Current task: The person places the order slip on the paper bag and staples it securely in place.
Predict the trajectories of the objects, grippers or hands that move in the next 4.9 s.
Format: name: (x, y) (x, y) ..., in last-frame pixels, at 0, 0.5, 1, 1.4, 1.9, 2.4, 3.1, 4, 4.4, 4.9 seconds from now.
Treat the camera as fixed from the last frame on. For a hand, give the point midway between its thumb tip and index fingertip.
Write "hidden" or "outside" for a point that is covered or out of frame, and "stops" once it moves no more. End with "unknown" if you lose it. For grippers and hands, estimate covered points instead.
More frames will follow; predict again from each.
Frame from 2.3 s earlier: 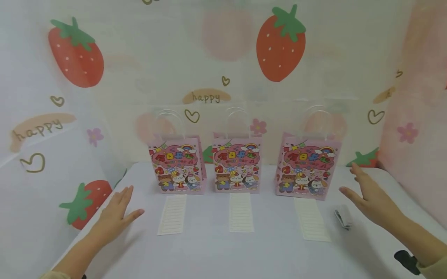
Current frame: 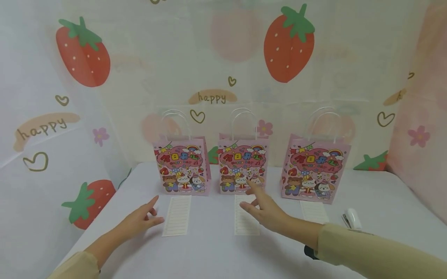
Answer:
white lined order slip: (177, 215) (177, 215) (177, 215) (177, 215) (177, 215) (177, 215) (178, 215) (179, 205) (180, 201) (182, 189)
left hand: (164, 204) (166, 204) (165, 205) (167, 205) (169, 203) (171, 204) (172, 206) (172, 192) (172, 189) (168, 174)
right hand: (239, 188) (223, 194) (209, 200) (204, 199) (190, 202) (188, 203) (188, 206) (189, 193) (189, 186) (191, 174)

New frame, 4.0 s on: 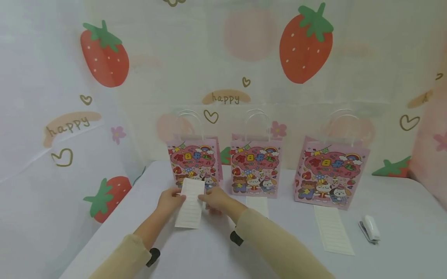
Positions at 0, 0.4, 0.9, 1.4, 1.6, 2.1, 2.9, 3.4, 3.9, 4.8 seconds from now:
white lined order slip: (191, 203) (192, 200) (194, 188) (194, 176) (194, 172) (194, 164) stops
left hand: (184, 190) (185, 188) (181, 172) (177, 141) (179, 137) (183, 135) (186, 145) stops
right hand: (200, 192) (201, 185) (203, 173) (203, 163) (202, 160) (200, 154) (202, 142) (202, 143) (209, 137) (247, 139)

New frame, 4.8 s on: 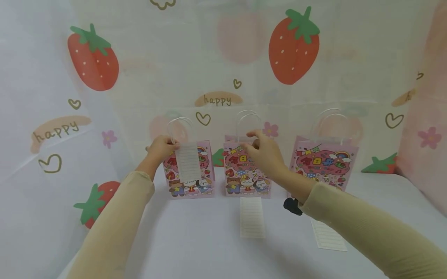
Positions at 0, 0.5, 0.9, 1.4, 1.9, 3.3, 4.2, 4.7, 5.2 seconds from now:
right hand: (240, 139) (270, 139) (293, 141) (316, 145) (332, 149) (357, 181) (357, 203) unknown

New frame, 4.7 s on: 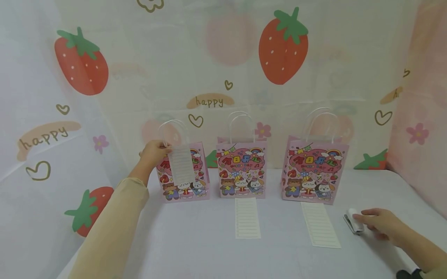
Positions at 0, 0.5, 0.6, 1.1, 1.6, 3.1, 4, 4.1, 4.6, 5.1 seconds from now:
small white stapler: (354, 222) (353, 221) (352, 221) (351, 220) hidden (320, 194) (295, 185) (294, 185) (285, 180) (276, 176)

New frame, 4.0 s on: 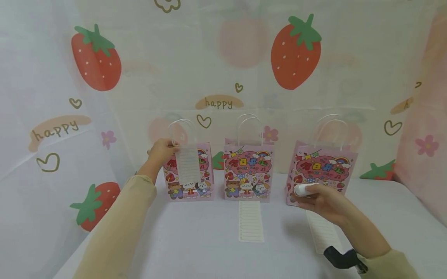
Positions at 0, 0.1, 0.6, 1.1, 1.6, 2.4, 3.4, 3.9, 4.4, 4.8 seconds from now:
small white stapler: (305, 191) (303, 190) (297, 185) (287, 181) (280, 176) (266, 167) (242, 160) (225, 155) (211, 149) (201, 146)
right hand: (294, 182) (293, 180) (282, 178) (274, 174) (268, 170) (257, 163) (234, 159) (218, 155) (204, 150) (194, 147)

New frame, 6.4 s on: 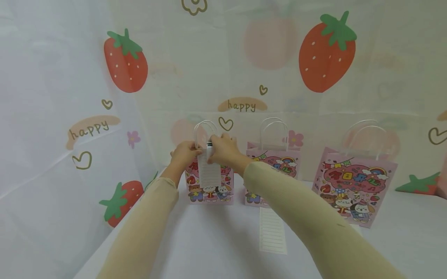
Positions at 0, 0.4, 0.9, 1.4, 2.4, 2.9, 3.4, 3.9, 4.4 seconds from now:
small white stapler: (209, 149) (210, 149) (211, 147) (211, 147) (211, 148) (212, 146) (209, 146) (226, 135) (243, 136)
left hand: (201, 150) (201, 151) (201, 151) (201, 150) (201, 151) (201, 150) (201, 150) (200, 145) (191, 143)
right hand: (208, 153) (208, 153) (208, 152) (208, 151) (208, 153) (208, 152) (207, 148) (218, 139) (234, 140)

